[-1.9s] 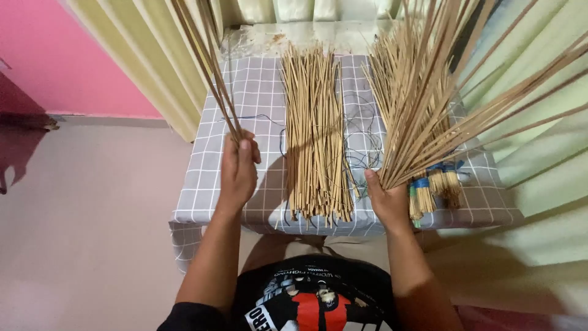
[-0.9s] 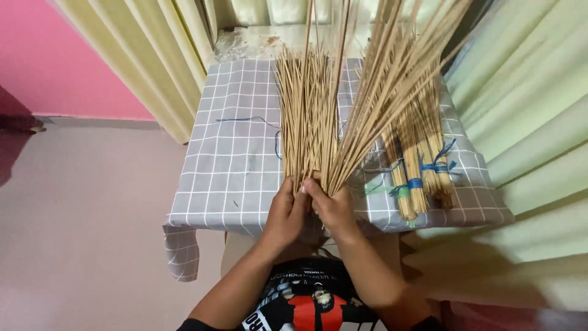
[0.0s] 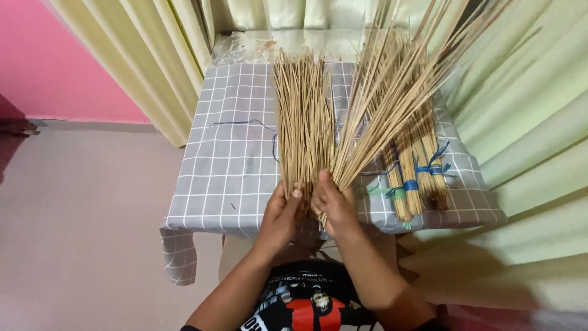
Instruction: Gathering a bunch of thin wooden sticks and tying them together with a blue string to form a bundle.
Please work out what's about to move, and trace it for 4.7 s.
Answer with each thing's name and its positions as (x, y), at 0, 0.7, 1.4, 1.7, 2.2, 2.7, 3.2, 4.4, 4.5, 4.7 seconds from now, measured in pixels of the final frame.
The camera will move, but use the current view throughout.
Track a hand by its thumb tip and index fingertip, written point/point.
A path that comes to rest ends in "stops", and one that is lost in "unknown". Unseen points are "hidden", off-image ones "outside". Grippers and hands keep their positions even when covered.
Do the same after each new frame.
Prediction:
bundle of thin wooden sticks: (386, 106) (398, 109) (406, 115) (394, 116) (401, 114) (419, 122) (423, 119) (431, 122) stops
small handful of thin sticks: (294, 110) (293, 111) (328, 116) (336, 120) (349, 123) hidden hidden hidden hidden hidden
small handful of thin sticks: hidden hidden hidden hidden hidden hidden hidden (280, 144) (280, 144) (270, 132)
left hand: (296, 190)/(306, 188) (284, 189)/(297, 191) (297, 198)/(311, 214) (300, 199)/(312, 221) (316, 214)/(318, 209) (334, 232)/(327, 224) (293, 179)/(283, 181) (292, 172)/(284, 181) (284, 170)/(281, 176) (271, 169)/(273, 176)
right hand: (327, 172)/(325, 204) (328, 174)/(317, 181) (329, 173)/(320, 173) (316, 190)/(317, 190) (322, 178)/(320, 167) (354, 174)/(348, 201) (361, 169)/(361, 195) (360, 175)/(364, 204) stops

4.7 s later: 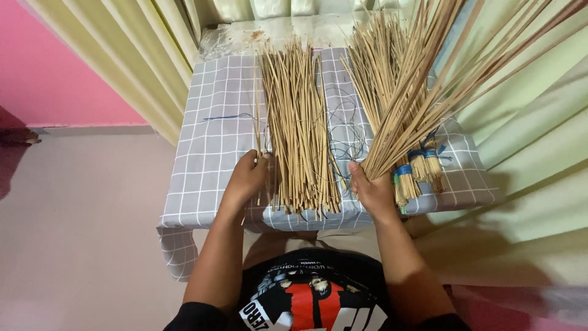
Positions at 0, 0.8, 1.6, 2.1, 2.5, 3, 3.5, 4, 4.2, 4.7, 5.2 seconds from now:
bundle of thin wooden sticks: (421, 101) (419, 100) (421, 100) (421, 99) (422, 99) (414, 87) (359, 94) (366, 97) (376, 97) (384, 100) (387, 101)
small handful of thin sticks: (259, 124) (223, 86) (263, 117) (242, 90) (190, 81) (249, 83) (279, 98) (298, 101) (294, 101) (302, 103) (322, 101)
left hand: (262, 161)/(265, 168) (239, 151)/(245, 152) (263, 152)/(261, 160) (248, 143)/(253, 148) (223, 134)/(232, 129) (245, 160)/(262, 168) (285, 177)/(293, 187) (291, 183)/(296, 191) (289, 183)/(299, 192) (293, 190)/(305, 201) (297, 194)/(309, 208)
right hand: (353, 161)/(358, 190) (353, 161)/(357, 189) (353, 161)/(358, 188) (353, 162)/(357, 187) (354, 160)/(359, 188) (359, 157)/(352, 178) (294, 167)/(292, 174) (294, 162)/(295, 186) (304, 169)/(301, 181) (308, 163)/(306, 165) (307, 168)/(309, 166)

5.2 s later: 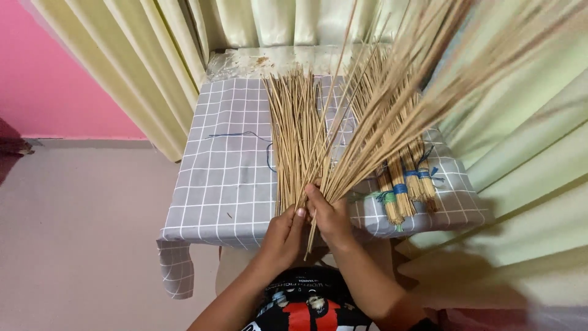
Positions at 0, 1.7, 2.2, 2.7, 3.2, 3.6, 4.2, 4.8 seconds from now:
bundle of thin wooden sticks: (386, 127) (465, 122) (323, 115) (152, 163) (138, 200) (116, 188) (161, 260) (142, 275)
left hand: (301, 211)/(311, 225) (296, 231)/(288, 229) (301, 212)/(288, 196) (228, 198)/(236, 218) (239, 211)/(246, 237) (252, 222)/(242, 231) (252, 241)/(244, 235) (209, 238)/(203, 238)
right hand: (310, 186)/(312, 185) (403, 142)/(408, 170) (320, 192)/(333, 211) (263, 256)/(279, 257) (292, 223)/(281, 207) (260, 249)/(256, 252) (271, 237)/(256, 228) (265, 161)/(270, 158)

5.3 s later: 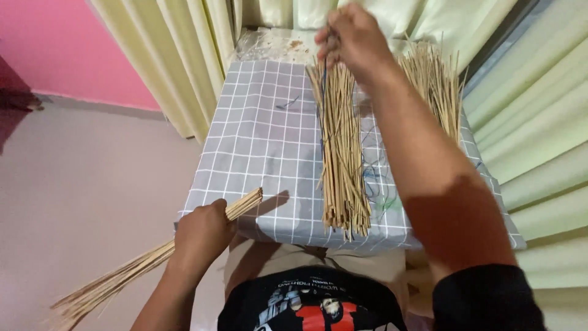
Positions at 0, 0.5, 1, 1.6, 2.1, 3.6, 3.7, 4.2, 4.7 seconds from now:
bundle of thin wooden sticks: (161, 255) (156, 245) (198, 185) (272, 147) (256, 107) (232, 121) (227, 111) (236, 135) (263, 158)
blue string: (323, 106) (342, 176) (369, 281) (364, 184) (326, 80) (311, 123) (328, 135) (335, 174) (346, 197)
left hand: (229, 225)/(220, 223) (229, 216)/(216, 214) (283, 172)/(270, 173) (380, 184)/(344, 157) (327, 59)/(318, 93) (338, 112)/(321, 139) (342, 109)/(317, 135) (345, 169)/(332, 164) (354, 188)/(339, 185)
right hand: (336, 13)/(326, 27) (329, 51)/(319, 71) (378, 159)/(361, 161) (374, 163)/(370, 146) (382, 187)/(370, 182) (328, 234)/(338, 253) (338, 287)/(320, 274) (360, 186)/(359, 196) (361, 158)/(355, 167)

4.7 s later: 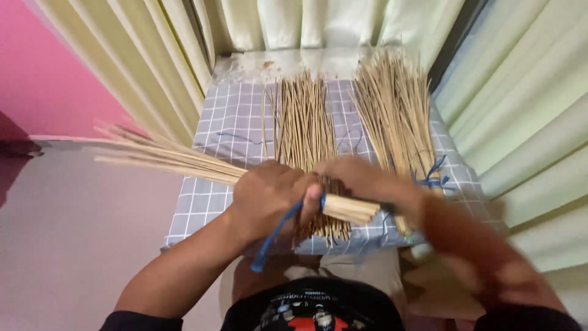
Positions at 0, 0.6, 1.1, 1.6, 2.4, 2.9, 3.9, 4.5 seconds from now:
bundle of thin wooden sticks: (230, 175) (220, 185) (199, 184) (181, 175) (195, 183) (179, 165) (329, 136) (297, 150)
blue string: (317, 202) (315, 199) (314, 196) (300, 184) (312, 200) (311, 206) (357, 207) (315, 205)
left hand: (317, 192)/(308, 191) (315, 181)/(304, 196) (312, 188)/(299, 190) (299, 173)/(285, 182) (313, 189)/(294, 203) (306, 205)/(296, 207) (360, 216)/(365, 200) (303, 193)/(312, 193)
right hand: (325, 163)/(325, 172) (325, 185)/(316, 188) (338, 154)/(326, 153) (320, 208)/(299, 197) (326, 172)/(321, 178) (331, 207)/(319, 211) (362, 209)/(355, 211) (324, 203)/(323, 186)

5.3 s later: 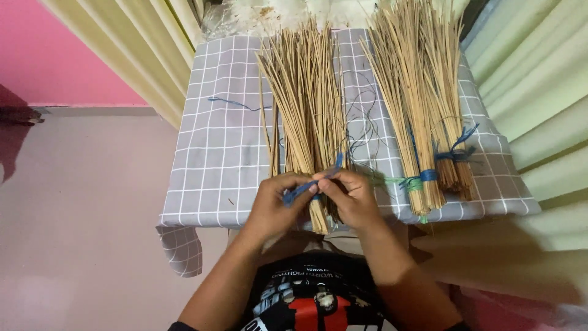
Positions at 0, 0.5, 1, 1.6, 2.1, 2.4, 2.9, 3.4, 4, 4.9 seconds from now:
bundle of thin wooden sticks: (296, 129) (296, 135) (296, 132) (298, 135) (309, 141) (356, 159) (435, 98) (426, 115) (426, 107) (426, 107)
blue string: (314, 188) (317, 205) (319, 207) (317, 193) (342, 207) (432, 264) (441, 164) (428, 184) (444, 169) (444, 169)
pile of loose wooden sticks: (315, 120) (315, 120) (315, 120) (315, 120) (315, 120) (315, 120) (315, 120) (315, 120) (300, 124) (301, 124)
left hand: (315, 189)/(319, 187) (299, 196)/(316, 178) (310, 190)/(316, 181) (289, 188)/(300, 199) (309, 214)/(320, 196) (270, 178)/(264, 171) (286, 185)/(269, 168) (289, 177)/(274, 172) (300, 160)/(284, 147) (275, 150)/(268, 150)
right hand: (319, 181)/(313, 181) (320, 194)/(309, 190) (318, 196)/(309, 193) (356, 189)/(350, 187) (351, 211)/(341, 180) (441, 276)/(412, 219) (437, 176)/(444, 152) (410, 189)/(426, 172) (304, 176)/(315, 149) (325, 153)/(322, 143)

